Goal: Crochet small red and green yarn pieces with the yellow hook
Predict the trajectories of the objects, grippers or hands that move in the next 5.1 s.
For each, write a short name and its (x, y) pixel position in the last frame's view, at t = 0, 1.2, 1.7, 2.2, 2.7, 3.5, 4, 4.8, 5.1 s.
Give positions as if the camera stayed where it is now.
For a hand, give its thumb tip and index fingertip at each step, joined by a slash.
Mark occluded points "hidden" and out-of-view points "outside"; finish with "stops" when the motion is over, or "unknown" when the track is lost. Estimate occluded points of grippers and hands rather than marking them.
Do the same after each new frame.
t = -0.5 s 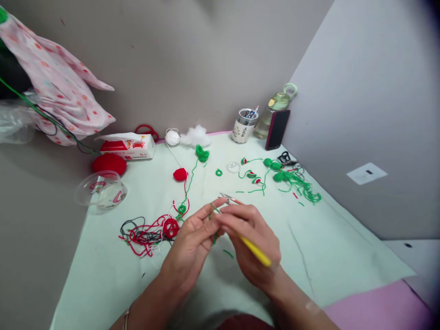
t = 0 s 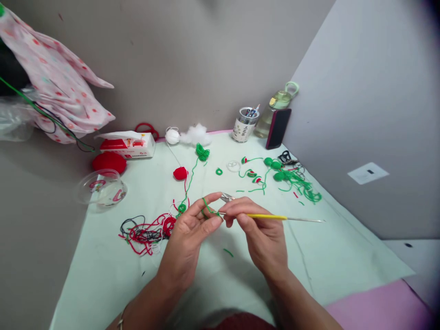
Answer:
yellow crochet hook: (265, 216) (256, 251) (281, 220) (266, 217) (265, 227) (258, 237) (255, 246) (274, 207) (262, 218)
right hand: (236, 213)/(225, 216) (230, 220)/(222, 217) (245, 213)/(233, 213) (233, 215)/(222, 216) (230, 215)/(222, 214) (226, 218)/(214, 213) (232, 217)/(221, 215) (244, 208)/(233, 211) (232, 214)/(221, 215)

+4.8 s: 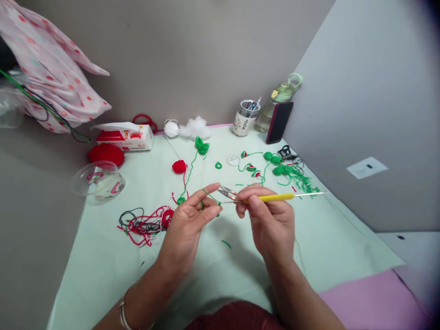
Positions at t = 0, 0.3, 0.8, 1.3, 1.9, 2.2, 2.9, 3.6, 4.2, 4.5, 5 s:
yellow crochet hook: (274, 197) (262, 208) (244, 250) (268, 201) (257, 206) (258, 192) (252, 231) (266, 190) (272, 203) (249, 249) (267, 206)
small green crochet piece with working yarn: (219, 204) (222, 207) (207, 209) (226, 208) (223, 207) (224, 208) (219, 213) (221, 209) (221, 208) stops
left hand: (222, 203)/(217, 186) (224, 205)/(218, 183) (227, 207)/(218, 183) (231, 212)/(225, 188) (229, 209)/(223, 185) (231, 221)/(224, 182) (228, 206)/(223, 187) (224, 208)/(225, 192) (223, 207)/(222, 190) (222, 204)/(224, 189) (222, 206)/(220, 190)
right hand: (244, 198)/(233, 202) (231, 205)/(220, 205) (228, 213)/(216, 209) (237, 200)/(225, 203) (234, 199)/(224, 203) (240, 190)/(233, 195) (228, 207)/(216, 203) (250, 191)/(238, 200) (245, 203)/(229, 204) (230, 216)/(215, 213) (240, 201)/(225, 206)

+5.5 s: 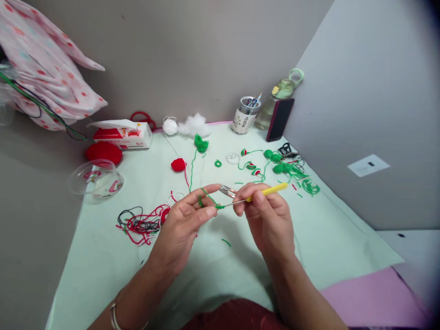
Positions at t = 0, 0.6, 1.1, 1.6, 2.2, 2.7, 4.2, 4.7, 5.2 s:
yellow crochet hook: (269, 191) (253, 235) (268, 195) (277, 205) (259, 205) (252, 210) (258, 223) (261, 206) (268, 196)
left hand: (220, 205)/(219, 186) (223, 201)/(220, 185) (220, 201)/(216, 185) (218, 201)/(218, 187) (225, 205)/(219, 202) (219, 200)/(213, 201) (219, 200)/(214, 183) (222, 207)/(211, 179) (224, 206)/(217, 181)
right hand: (252, 193)/(239, 199) (227, 210)/(215, 206) (247, 193)/(237, 196) (245, 200)/(236, 198) (229, 202)/(221, 203) (224, 208)/(217, 206) (226, 211)/(212, 203) (230, 206)/(220, 203) (246, 196)/(238, 198)

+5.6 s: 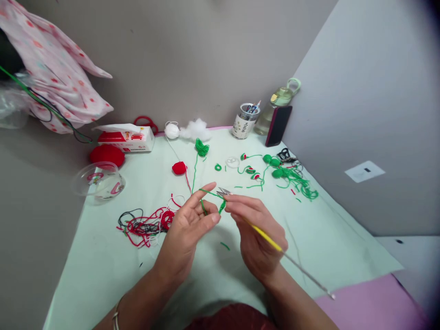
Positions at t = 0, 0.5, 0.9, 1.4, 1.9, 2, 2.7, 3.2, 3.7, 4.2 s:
yellow crochet hook: (268, 238) (261, 202) (258, 202) (256, 195) (262, 193) (265, 195) (276, 233) (264, 225) (263, 210) (275, 207)
small green crochet piece with working yarn: (223, 206) (219, 209) (221, 210) (223, 212) (223, 215) (222, 214) (220, 211) (218, 210) (222, 212) (215, 209)
left hand: (221, 208)/(216, 184) (219, 207)/(217, 186) (224, 211)/(221, 189) (224, 212)/(223, 190) (222, 211)/(223, 193) (222, 211)/(222, 193) (220, 207)/(220, 191) (221, 207)/(218, 191) (224, 211)/(222, 194) (218, 204)/(219, 191)
right hand: (234, 209)/(227, 206) (241, 201)/(233, 202) (240, 200)/(231, 203) (245, 196)/(232, 198) (250, 195)/(237, 203) (249, 198)/(236, 203) (239, 219)/(227, 212) (230, 215)/(217, 211) (242, 205)/(230, 206) (245, 203)/(234, 202)

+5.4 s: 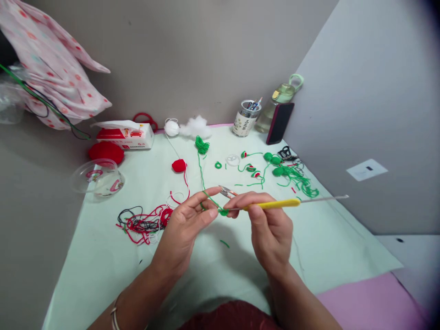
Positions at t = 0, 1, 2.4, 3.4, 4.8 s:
yellow crochet hook: (276, 204) (254, 236) (266, 200) (272, 209) (274, 201)
small green crochet piece with working yarn: (223, 212) (216, 206) (226, 206) (223, 205) (222, 211)
right hand: (250, 204)/(235, 206) (227, 214)/(212, 214) (244, 198)/(235, 197) (244, 200)/(233, 201) (250, 203)/(236, 205)

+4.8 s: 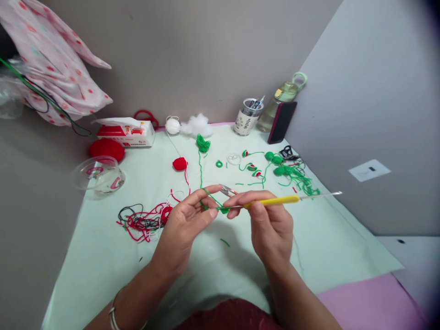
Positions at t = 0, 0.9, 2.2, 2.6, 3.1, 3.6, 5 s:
yellow crochet hook: (276, 201) (270, 211) (263, 220) (275, 202) (261, 229) (261, 197) (255, 256)
small green crochet piece with working yarn: (223, 210) (222, 208) (221, 209) (217, 207) (219, 209) (220, 206) (214, 205)
left hand: (220, 206)/(221, 189) (226, 207)/(225, 188) (223, 203)/(222, 188) (219, 201)/(219, 187) (226, 206)/(216, 183) (219, 201)/(217, 186) (217, 202)/(210, 183)
right hand: (252, 202)/(238, 204) (243, 205)/(230, 206) (230, 210)/(218, 208) (249, 199)/(238, 198) (228, 208)/(218, 204) (245, 195)/(234, 197) (225, 222)/(213, 216)

